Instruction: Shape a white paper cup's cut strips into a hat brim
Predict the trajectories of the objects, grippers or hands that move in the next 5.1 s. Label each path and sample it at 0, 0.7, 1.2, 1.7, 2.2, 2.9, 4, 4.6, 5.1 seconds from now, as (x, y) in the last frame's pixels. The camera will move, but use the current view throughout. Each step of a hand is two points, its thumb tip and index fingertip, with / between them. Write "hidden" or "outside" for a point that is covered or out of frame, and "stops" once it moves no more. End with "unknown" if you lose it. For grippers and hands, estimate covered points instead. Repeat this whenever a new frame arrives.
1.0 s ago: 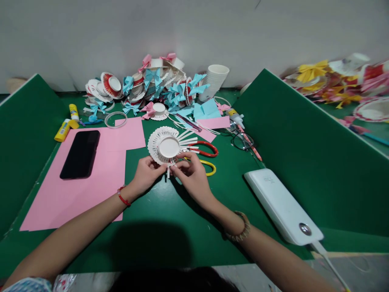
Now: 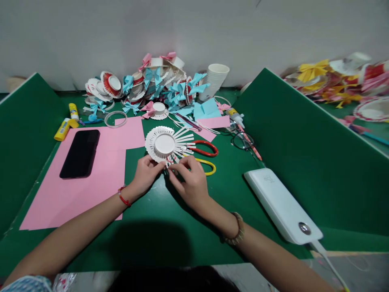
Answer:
white paper cup hat with cut strips: (163, 144) (170, 147) (171, 148) (167, 145) (168, 146) (169, 149) (162, 145) (165, 147) (161, 146)
left hand: (166, 162)/(163, 162) (169, 168)/(167, 167) (171, 167)/(167, 169) (169, 163)/(165, 170) (168, 162)/(166, 171) (170, 166)/(167, 169) (168, 163)/(165, 161) (172, 166)/(168, 166) (168, 164)/(163, 165)
right hand: (171, 169)/(169, 170) (174, 165)/(179, 167) (174, 165)/(179, 168) (173, 165)/(175, 167) (173, 165)/(175, 166) (173, 166)/(177, 168) (173, 164)/(181, 158) (172, 167)/(182, 156) (172, 167)/(171, 169)

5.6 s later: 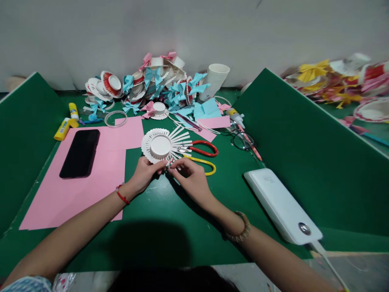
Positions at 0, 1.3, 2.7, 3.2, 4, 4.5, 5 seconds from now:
white paper cup hat with cut strips: (160, 146) (161, 145) (173, 145) stops
left hand: (168, 162)/(163, 167) (165, 161)/(163, 162) (174, 168)/(171, 165) (174, 167)/(169, 167) (170, 164)/(166, 170) (169, 166)/(168, 168) (171, 169)/(169, 169)
right hand: (170, 169)/(171, 170) (172, 169)/(171, 172) (177, 163)/(180, 164) (176, 164)/(179, 165) (176, 164)/(178, 166) (174, 167)/(174, 170) (175, 166)/(175, 169)

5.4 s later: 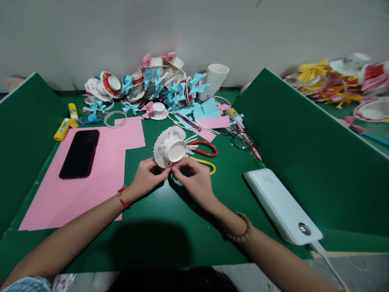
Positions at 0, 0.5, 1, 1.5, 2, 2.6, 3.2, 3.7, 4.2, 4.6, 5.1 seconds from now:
white paper cup hat with cut strips: (173, 148) (169, 146) (172, 147) (171, 146) (168, 146) (168, 149) (168, 150) (169, 149) (170, 149) (163, 146) (163, 147)
right hand: (173, 168)/(174, 171) (174, 167)/(174, 169) (173, 166)/(174, 169) (173, 167)/(176, 168) (173, 166)/(175, 168) (172, 167)/(176, 169) (172, 168)/(177, 167) (173, 167)/(178, 167) (173, 167)/(180, 165) (174, 164)/(183, 160) (177, 165)/(178, 163)

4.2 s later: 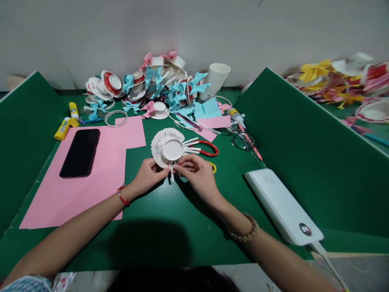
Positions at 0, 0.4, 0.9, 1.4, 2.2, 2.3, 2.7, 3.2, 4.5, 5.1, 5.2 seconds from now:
white paper cup hat with cut strips: (171, 148) (163, 145) (164, 146) (161, 144) (157, 144) (157, 144) (160, 144) (164, 142) (169, 147) stops
left hand: (172, 169)/(167, 171) (169, 164)/(165, 167) (172, 165)/(164, 166) (169, 162)/(164, 165) (168, 160)/(162, 167) (167, 160)/(161, 167) (165, 158)/(164, 166) (169, 160)/(164, 166) (169, 166)/(167, 164) stops
right hand: (173, 167)/(180, 164) (174, 164)/(184, 160) (177, 164)/(179, 162) (169, 169)/(171, 170) (173, 171)/(171, 174) (174, 170)/(172, 174) (172, 170)/(169, 171) (174, 169)/(169, 172) (176, 164)/(175, 167) stops

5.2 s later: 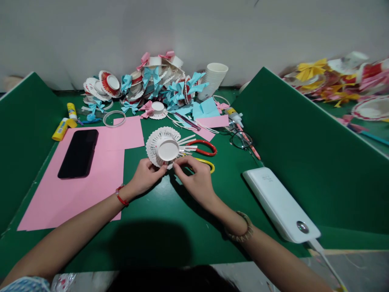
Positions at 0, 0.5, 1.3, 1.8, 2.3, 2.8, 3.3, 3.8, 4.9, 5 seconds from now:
right hand: (176, 164)/(175, 169) (176, 165)/(175, 169) (176, 165)/(177, 169) (173, 165)/(180, 163) (169, 169)/(177, 164) (166, 170)/(175, 165) (174, 164)/(182, 157) (178, 161)/(177, 156) (170, 169)/(168, 171) (170, 169)/(169, 171)

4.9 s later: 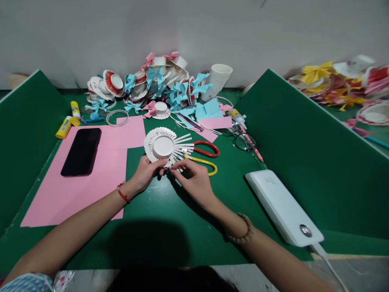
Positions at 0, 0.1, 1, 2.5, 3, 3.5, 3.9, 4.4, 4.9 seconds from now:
white paper cup hat with cut strips: (162, 146) (162, 146) (155, 159) stops
left hand: (170, 161)/(166, 165) (169, 159)/(167, 163) (153, 178)/(162, 170) (154, 181)/(162, 172) (151, 181)/(161, 173) (150, 183)/(159, 176) (150, 184)/(159, 177) (153, 188)/(156, 193) (163, 165)/(164, 162)
right hand: (173, 169)/(171, 171) (173, 169)/(171, 171) (170, 181)/(165, 170) (170, 182)/(167, 178) (172, 177)/(169, 176) (167, 178)/(169, 180) (166, 181)/(169, 183) (169, 174)/(168, 176) (171, 181)/(167, 179)

